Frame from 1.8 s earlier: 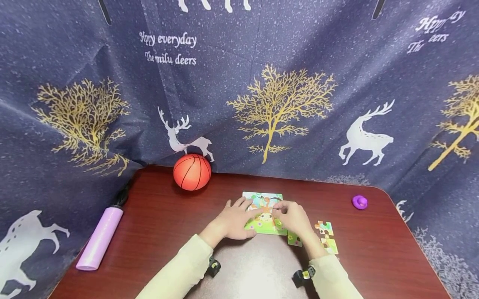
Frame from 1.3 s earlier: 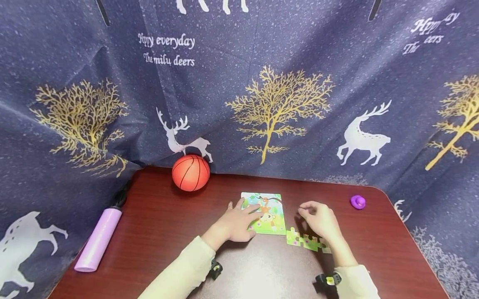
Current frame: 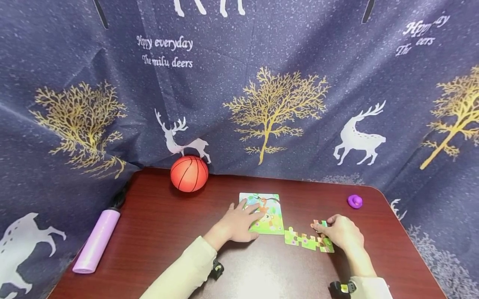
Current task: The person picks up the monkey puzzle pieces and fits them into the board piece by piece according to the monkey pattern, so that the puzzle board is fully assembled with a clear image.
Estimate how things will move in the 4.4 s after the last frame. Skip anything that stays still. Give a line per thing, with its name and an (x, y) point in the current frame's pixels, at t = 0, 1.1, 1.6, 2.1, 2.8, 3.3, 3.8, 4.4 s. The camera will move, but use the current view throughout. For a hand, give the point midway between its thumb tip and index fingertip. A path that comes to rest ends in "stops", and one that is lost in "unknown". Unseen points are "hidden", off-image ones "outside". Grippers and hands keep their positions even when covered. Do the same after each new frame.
teal and orange edge puzzle piece: (320, 226) (318, 220) (310, 217) (299, 214) (276, 211) stops
right hand: (321, 226) (315, 221) (312, 216) (303, 209) (280, 209) (275, 210) (277, 210) (280, 212)

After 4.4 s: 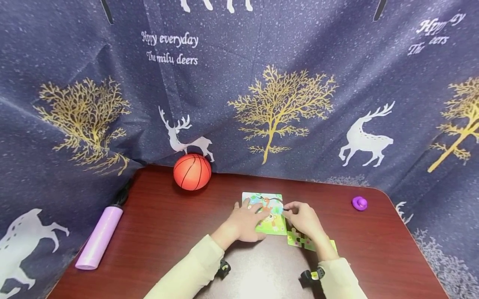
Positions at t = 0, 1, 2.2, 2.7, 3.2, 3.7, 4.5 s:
green corner puzzle piece: (293, 238) (294, 237) (292, 234) (280, 227) (264, 222) (252, 220) (252, 222)
left hand: (268, 224) (273, 222) (251, 222) (250, 221) (250, 221) (251, 221) (253, 218)
right hand: (283, 212) (292, 238) (291, 230) (283, 225) (266, 218) (257, 218) (263, 219)

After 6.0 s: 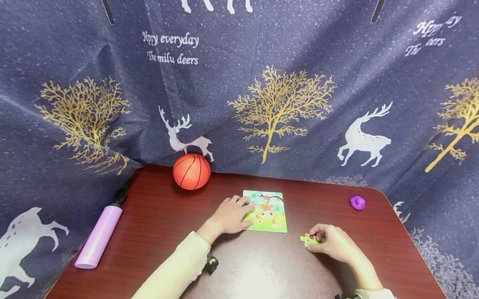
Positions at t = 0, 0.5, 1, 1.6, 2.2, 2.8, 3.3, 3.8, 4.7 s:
green flowered edge puzzle piece: (310, 241) (310, 240) (310, 240) (308, 240) (292, 233) (269, 221) (264, 223) (264, 223) (264, 227)
left hand: (254, 216) (255, 214) (254, 213) (254, 213) (255, 212) (255, 212) (255, 212) (256, 212) (261, 209)
right hand: (308, 244) (308, 244) (307, 242) (309, 239) (295, 229) (273, 218) (267, 218) (269, 219) (302, 219)

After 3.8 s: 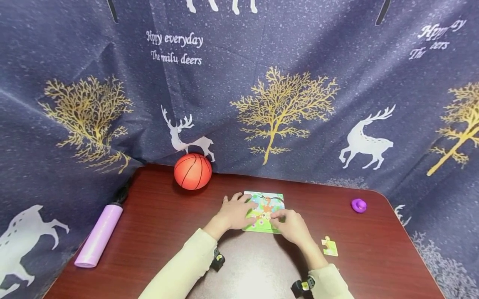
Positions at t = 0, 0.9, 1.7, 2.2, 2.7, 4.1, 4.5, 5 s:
yellow-green corner puzzle piece: (330, 248) (330, 248) (331, 249) (331, 248) (332, 245) (310, 233) (291, 227) (279, 224)
left hand: (256, 213) (262, 211) (270, 211) stops
right hand: (270, 221) (303, 220) (325, 250) (327, 254) (326, 247) (309, 229) (295, 224) (282, 219)

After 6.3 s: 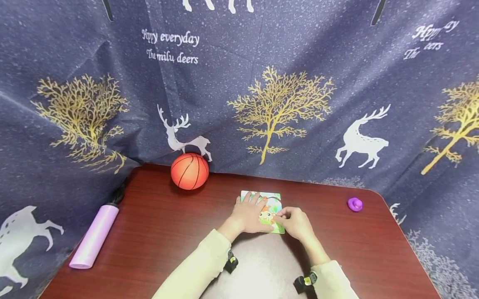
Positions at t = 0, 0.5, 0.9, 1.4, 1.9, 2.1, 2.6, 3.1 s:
left hand: (269, 214) (272, 233) (271, 239) stops

